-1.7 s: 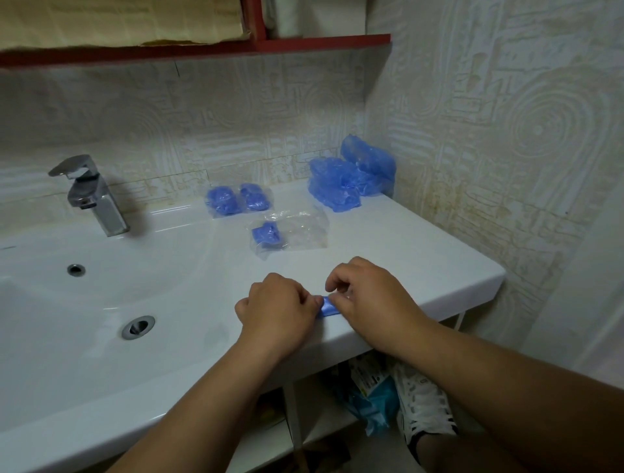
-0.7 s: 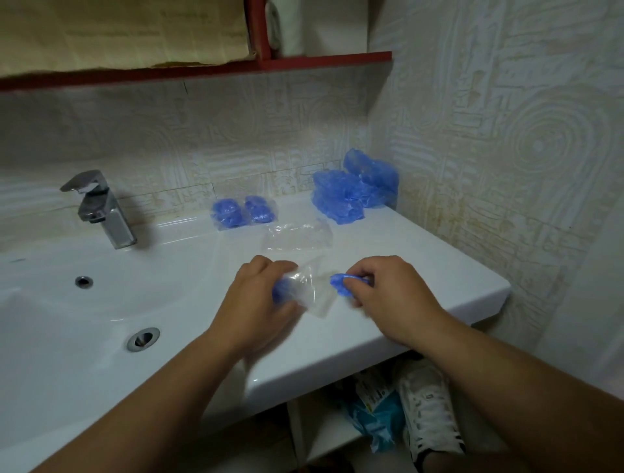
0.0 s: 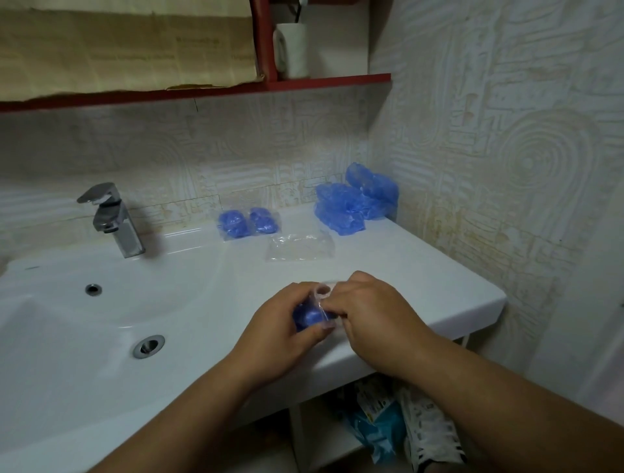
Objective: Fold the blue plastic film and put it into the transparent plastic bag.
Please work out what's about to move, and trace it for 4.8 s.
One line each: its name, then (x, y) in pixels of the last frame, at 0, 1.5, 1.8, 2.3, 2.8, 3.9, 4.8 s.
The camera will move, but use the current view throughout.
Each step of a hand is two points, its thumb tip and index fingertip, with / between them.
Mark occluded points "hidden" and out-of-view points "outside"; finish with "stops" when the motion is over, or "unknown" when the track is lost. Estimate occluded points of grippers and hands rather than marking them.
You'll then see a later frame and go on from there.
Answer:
small folded blue plastic film: (314, 314) hidden hidden hidden hidden (296, 267) (296, 267)
transparent zip bag with blue contents: (314, 307) (300, 250) (292, 265) stops
blue plastic film: (340, 211) (337, 210) (354, 213) (351, 274) (344, 299) (343, 360) (334, 311)
left hand: (334, 321)/(331, 286) (324, 262)/(297, 236) (321, 258)/(293, 231) (324, 234)/(303, 198) (313, 228)/(310, 257) (327, 301)/(325, 299) (331, 398)/(332, 344)
right hand: (330, 317)/(306, 309) (354, 222)/(351, 215) (360, 217)/(367, 212) (382, 262)/(371, 254) (355, 301)/(360, 270) (388, 316)/(359, 300) (359, 307)/(356, 302)

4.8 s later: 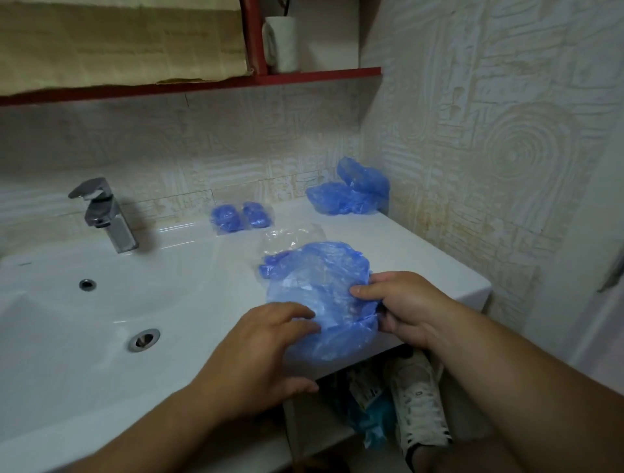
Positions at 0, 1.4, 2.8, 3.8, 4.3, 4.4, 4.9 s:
blue plastic film: (322, 300) (313, 303) (323, 301) (333, 318) (327, 307) (321, 306) (316, 302)
left hand: (319, 383)/(321, 333) (269, 300)/(264, 296) (318, 316)/(311, 278) (331, 345)/(326, 318) (293, 326)/(297, 323) (282, 312)/(277, 323) (273, 280)/(260, 262)
right hand: (348, 297)/(345, 292) (352, 287)/(350, 276) (303, 308)/(302, 281) (354, 354)/(324, 280) (360, 308)/(349, 292) (357, 299)/(350, 290) (356, 281)/(353, 277)

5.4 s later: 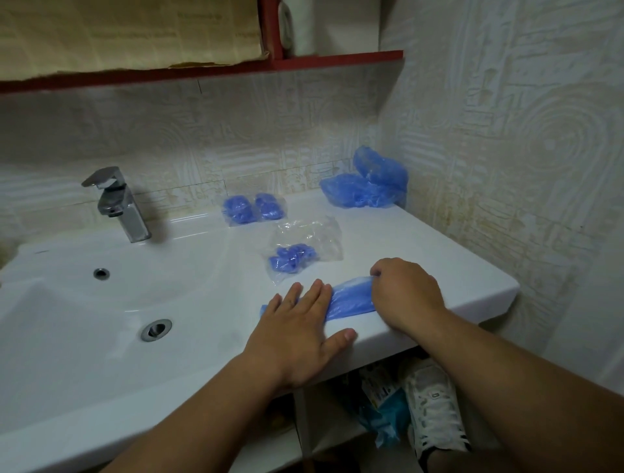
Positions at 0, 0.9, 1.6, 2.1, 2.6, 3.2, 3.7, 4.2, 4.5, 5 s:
blue plastic film: (335, 300) (327, 306) (347, 314) (341, 308) (329, 307) (350, 302) (332, 308) (333, 306) (334, 306) (340, 295)
left hand: (351, 327)/(331, 281) (325, 328)/(293, 284) (349, 330)/(340, 315) (314, 300)/(301, 323) (291, 294)/(267, 315) (360, 339)/(354, 281) (357, 354)/(351, 285) (335, 365)/(323, 287) (331, 369)/(324, 289) (341, 312)/(331, 301)
right hand: (379, 278)/(374, 269) (349, 322)/(349, 280) (370, 323)/(353, 302) (371, 294)/(366, 291) (362, 284)/(363, 286) (360, 283)/(362, 281) (324, 323)/(335, 281) (319, 335)/(324, 288) (333, 324)/(341, 284) (345, 308)/(338, 290)

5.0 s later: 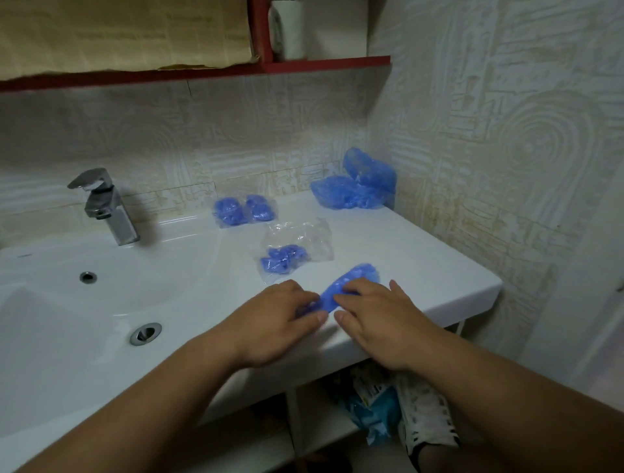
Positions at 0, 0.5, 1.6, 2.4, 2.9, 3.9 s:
blue plastic film: (331, 295) (339, 302) (340, 290) stops
left hand: (332, 311)/(322, 301) (340, 320)/(349, 303) (328, 329)/(346, 306) (333, 313)/(340, 299) (335, 328)/(339, 323) (331, 303)/(334, 289)
right hand: (336, 307)/(329, 289) (347, 318)/(330, 300) (330, 344)/(322, 318) (337, 305)/(340, 305) (341, 312)/(340, 322) (340, 299)/(345, 303)

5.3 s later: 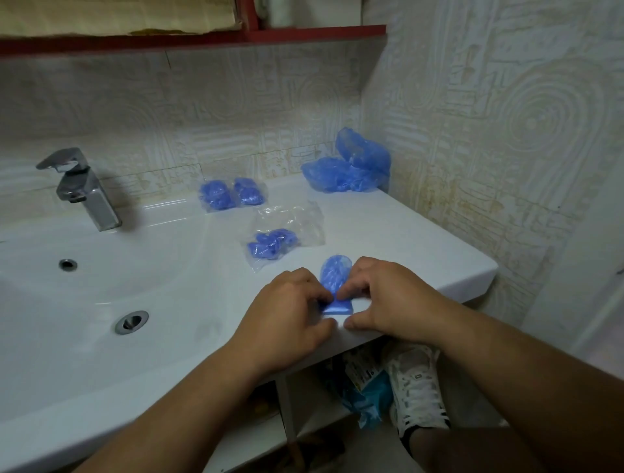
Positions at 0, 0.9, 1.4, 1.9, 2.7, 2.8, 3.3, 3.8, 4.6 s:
small folded blue plastic film: (281, 240) (281, 240) (281, 240) (281, 240) (292, 291) (295, 294) hidden hidden hidden
transparent zip bag with blue contents: (274, 241) (274, 241) (274, 241) (274, 241) (297, 291) (300, 293) (299, 292) (305, 283) (322, 299)
blue plastic film: (336, 284) (334, 286) (337, 301) (337, 299) (328, 291) (321, 291) (312, 294) (307, 285) (333, 282)
left hand: (334, 318)/(335, 302) (328, 284)/(319, 290) (329, 291)/(319, 309) (325, 288)/(316, 300) (317, 308)/(309, 260) (322, 304)/(319, 271) (329, 308)/(325, 290) (326, 289)/(332, 276) (336, 281)/(339, 265)
right hand: (339, 323)/(331, 295) (334, 297)/(327, 285) (339, 285)/(339, 297) (326, 299)/(321, 287) (324, 286)/(313, 282) (314, 280)/(302, 272) (307, 297)/(307, 286) (333, 288)/(304, 285) (345, 257)/(338, 254)

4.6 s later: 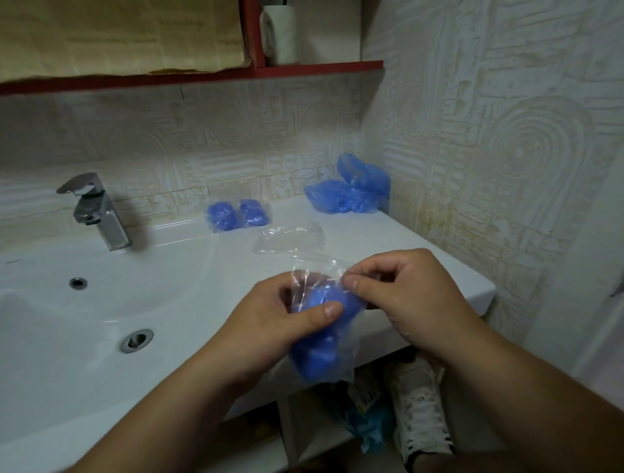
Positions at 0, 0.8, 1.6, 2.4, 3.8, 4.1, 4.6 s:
transparent zip bag with blue contents: (323, 320) (316, 338) (334, 347) (318, 352) (287, 309) (294, 303) (281, 235)
blue plastic film: (333, 303) (329, 331) (347, 336) (331, 344) (297, 294) (303, 285) (282, 224)
left hand: (336, 303)/(339, 287) (299, 275)/(308, 275) (304, 287)/(313, 290) (315, 289)/(320, 294) (245, 255)/(257, 262) (251, 257)/(261, 261) (281, 255)/(278, 255)
right hand: (345, 279)/(338, 276) (335, 301)/(334, 297) (338, 291)/(335, 289) (315, 292)/(315, 292) (365, 279)/(361, 278) (306, 313)/(304, 302) (345, 246)/(340, 253)

